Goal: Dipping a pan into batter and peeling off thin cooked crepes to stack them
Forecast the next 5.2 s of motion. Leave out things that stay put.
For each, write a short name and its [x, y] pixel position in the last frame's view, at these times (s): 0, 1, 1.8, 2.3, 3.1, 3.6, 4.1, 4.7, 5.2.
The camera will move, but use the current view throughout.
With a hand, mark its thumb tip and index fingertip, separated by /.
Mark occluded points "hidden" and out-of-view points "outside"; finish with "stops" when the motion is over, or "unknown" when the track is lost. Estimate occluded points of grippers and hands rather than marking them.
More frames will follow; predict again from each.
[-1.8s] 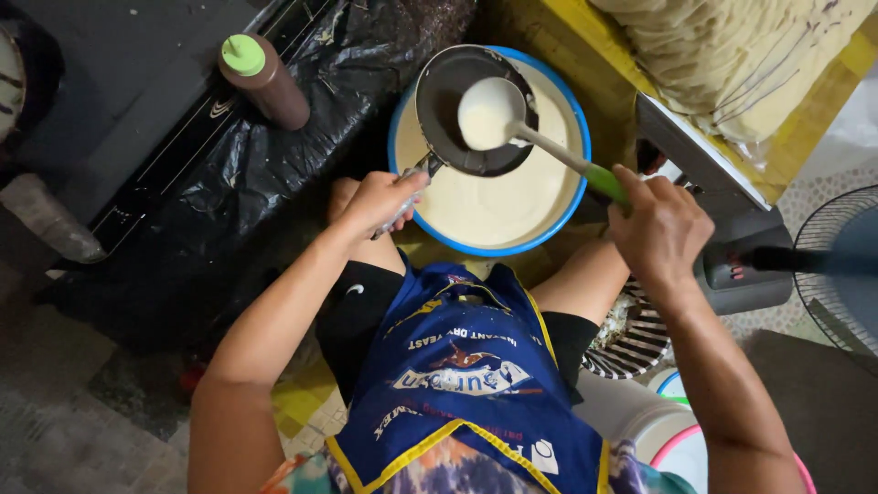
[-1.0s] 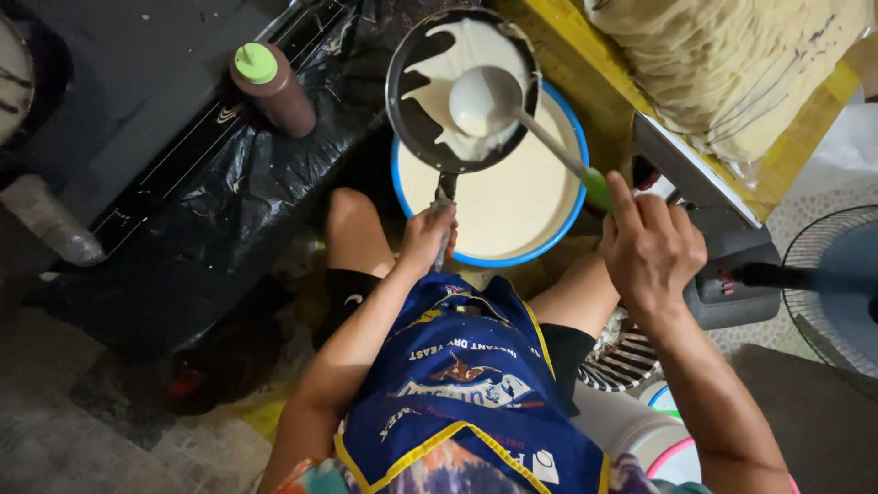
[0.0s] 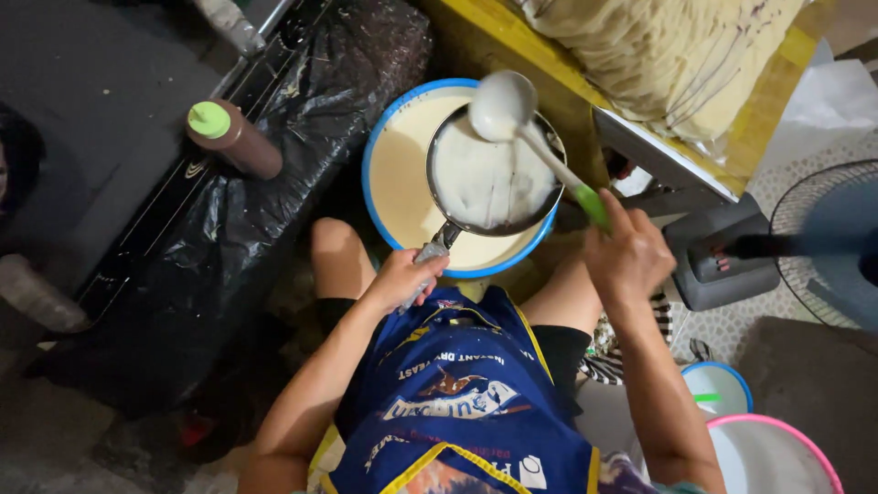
black crepe pan with wrapped handle: [494, 169] [459, 167] [491, 146] [455, 41] [419, 84] outside outside outside outside
black crepe pan with wrapped handle: [226, 22] [226, 22] [226, 22] [226, 22] outside outside outside outside outside
ladle with green handle: [546, 154] [524, 244] [530, 265] stops
left hand: [447, 259]/[438, 274] [383, 239]/[368, 231] [370, 229]/[346, 214] [429, 201]/[443, 201] [375, 184]/[381, 205] outside/[247, 16] [169, 8]/[228, 11] [277, 129]/[357, 129] [369, 167]/[388, 163]
right hand: [596, 223]/[604, 193] [552, 265]/[551, 268] [474, 243]/[479, 230] [447, 318]/[442, 299] outside outside outside [772, 63]/[794, 38] [816, 21]/outside

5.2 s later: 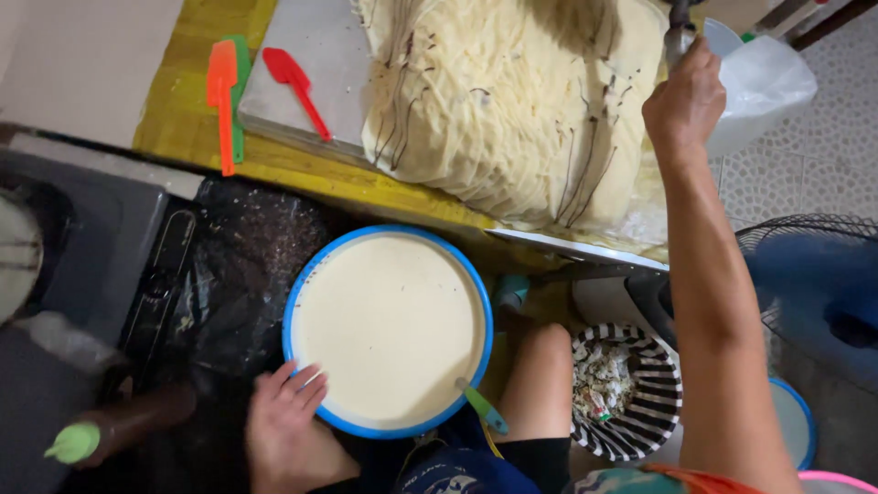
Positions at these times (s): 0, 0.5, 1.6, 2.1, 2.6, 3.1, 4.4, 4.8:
black crepe pan with wrapped handle: [679, 19] outside [287, 458] [162, 484] outside [148, 331] [387, 390] [221, 401]
chocolate squeeze bottle with green cap: [126, 425] hidden [392, 441] [337, 413] [127, 410] stops
red spatula: [296, 89] [296, 89] [296, 89] [296, 89] [296, 89] [332, 105] [519, 298] [282, 100]
left hand: [273, 385]/[296, 364] [300, 470]/[284, 456] outside outside outside [254, 450]/[259, 484] outside outside
right hand: [668, 87]/[694, 44] [300, 414]/[292, 450] [415, 453]/[400, 391] [317, 413]/[353, 352] [192, 371]/[178, 325] [348, 134]/[338, 109] [530, 341]/[532, 314] [319, 143]/[302, 113]

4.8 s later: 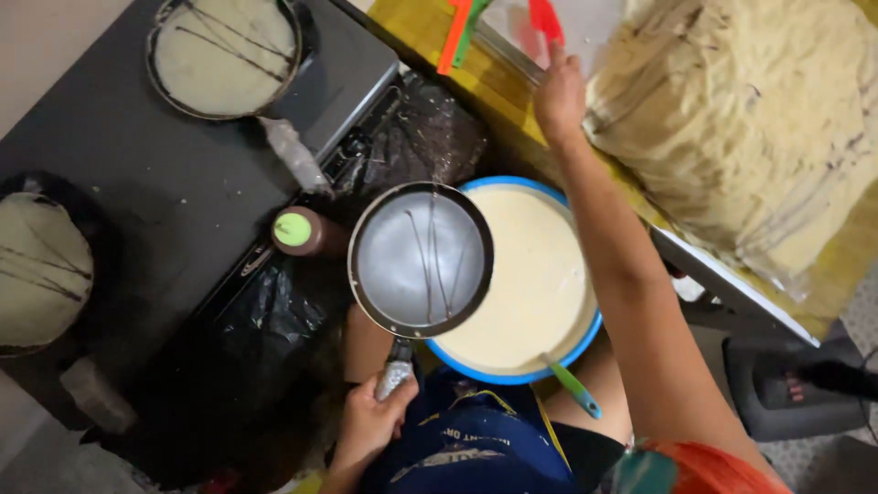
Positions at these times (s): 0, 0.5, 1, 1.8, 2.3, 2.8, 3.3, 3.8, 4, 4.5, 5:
black crepe pan with wrapped handle: [420, 259] [429, 272] [436, 302] [475, 298] [448, 267] [481, 261] [529, 324] [533, 324] [488, 309] [490, 328] [472, 316]
ladle with green handle: [567, 381] [552, 363] [570, 320] [551, 316] [545, 274] [528, 313] [569, 294] [589, 281] [615, 302] [566, 349] [546, 383]
red spatula: [546, 25] hidden hidden hidden hidden hidden hidden hidden hidden hidden [559, 45]
left hand: [412, 386]/[406, 392] [412, 356]/[398, 367] [412, 364]/[399, 368] [436, 329]/[429, 344] [419, 324]/[429, 339] [462, 316]/[470, 332] [476, 356]/[464, 364] [473, 369]/[465, 377] [437, 363]/[419, 352] [411, 359]/[405, 345] [430, 355]/[420, 349]
right hand: [555, 78]/[558, 44] [560, 367]/[571, 357] [616, 341]/[611, 334] [630, 374]/[633, 339] [614, 335]/[615, 308] [601, 376]/[601, 348] [619, 363]/[629, 334] [634, 359]/[649, 334] [649, 366]/[661, 344] [595, 379]/[594, 365] [554, 404]/[573, 398]

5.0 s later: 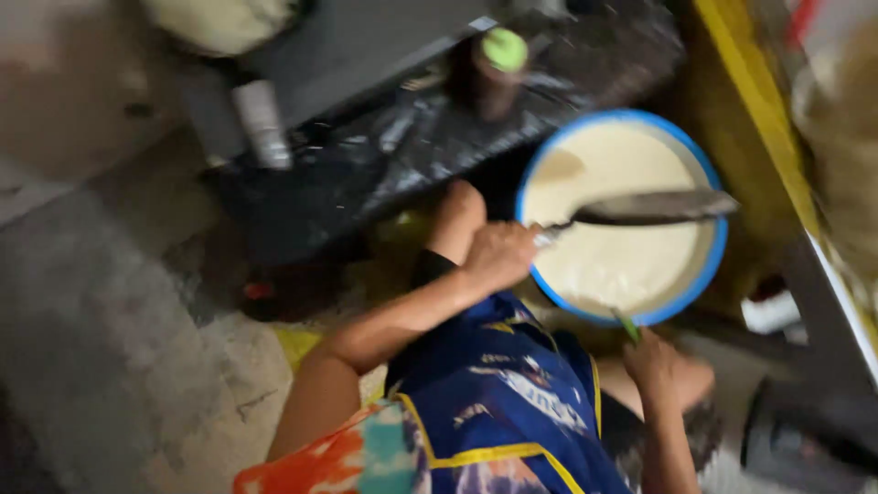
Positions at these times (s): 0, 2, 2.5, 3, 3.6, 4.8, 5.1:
black crepe pan with wrapped handle: [652, 207] hidden hidden hidden [295, 21] stops
black crepe pan with wrapped handle: [222, 19] outside outside outside [291, 115] [622, 230] [464, 129]
ladle with green handle: [624, 322] [642, 344] stops
chocolate squeeze bottle with green cap: [497, 73] [497, 73] [497, 73] [497, 73] [497, 73] [696, 310] [633, 161]
right hand: [623, 343]/[640, 347] outside outside outside [498, 123]/[575, 74] [666, 317]/[719, 289] [606, 173]/[647, 142]

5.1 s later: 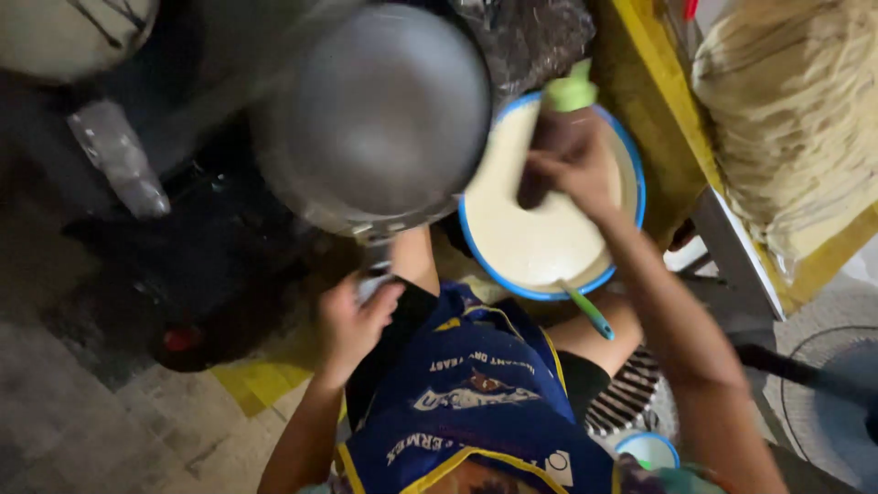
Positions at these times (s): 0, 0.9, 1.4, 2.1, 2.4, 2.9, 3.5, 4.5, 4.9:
black crepe pan with wrapped handle: [377, 121] [527, 209] [561, 185] [540, 154] [555, 143] [597, 219] [646, 232] [633, 229] [610, 215]
ladle with green handle: [584, 306] [599, 269] [659, 267] [652, 198] [645, 203] [642, 225] [666, 248] [665, 228] [675, 215]
chocolate squeeze bottle with green cap: [554, 140] [404, 80] stops
left hand: [397, 286]/[388, 297] [460, 279]/[433, 288] [478, 242]/[444, 236] [474, 215]/[464, 239] [503, 245]/[500, 261] [542, 251]/[514, 265] [545, 293]/[523, 299] [533, 282]/[517, 295] [523, 274]/[503, 281]
right hand: [530, 154]/[564, 118] [622, 289]/[621, 288] [708, 321]/[713, 298] [684, 273]/[700, 242] [686, 293]/[701, 258] [663, 299]/[679, 273] [686, 325]/[710, 302] [669, 305]/[692, 282] [677, 295]/[701, 277]

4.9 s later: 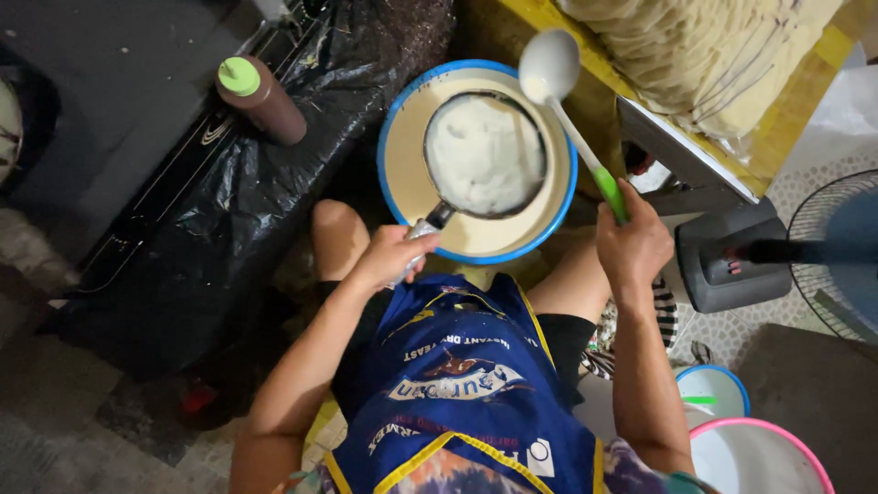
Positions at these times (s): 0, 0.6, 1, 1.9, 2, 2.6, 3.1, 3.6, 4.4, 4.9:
black crepe pan with wrapped handle: [266, 5] [266, 5] [266, 5] outside outside outside outside outside [242, 58] [195, 168]
black crepe pan with wrapped handle: [484, 154] [465, 136] [454, 126] outside outside outside outside stops
ladle with green handle: [573, 133] [535, 225] [530, 249] [549, 256] [549, 256] [549, 256] [549, 256] [549, 256] [549, 256] hidden
chocolate squeeze bottle with green cap: [262, 100] [262, 100] [262, 100] [262, 100] [262, 100] [262, 100] [262, 100] [262, 100] [316, 90] [349, 84]
left hand: [438, 238]/[427, 251] [382, 211]/[368, 200] [396, 212]/[378, 209] outside/[307, 13] outside outside [294, 66]/[342, 85] [426, 153]/[447, 167] [364, 238]/[355, 221] [275, 305]/[285, 319]
right hand: [602, 210]/[619, 184] [564, 257]/[555, 245] [542, 264]/[538, 254] outside outside [840, 108]/[850, 109] [776, 91]/[820, 62] [845, 59]/outside [375, 178]/[367, 163] [340, 98]/[357, 89]

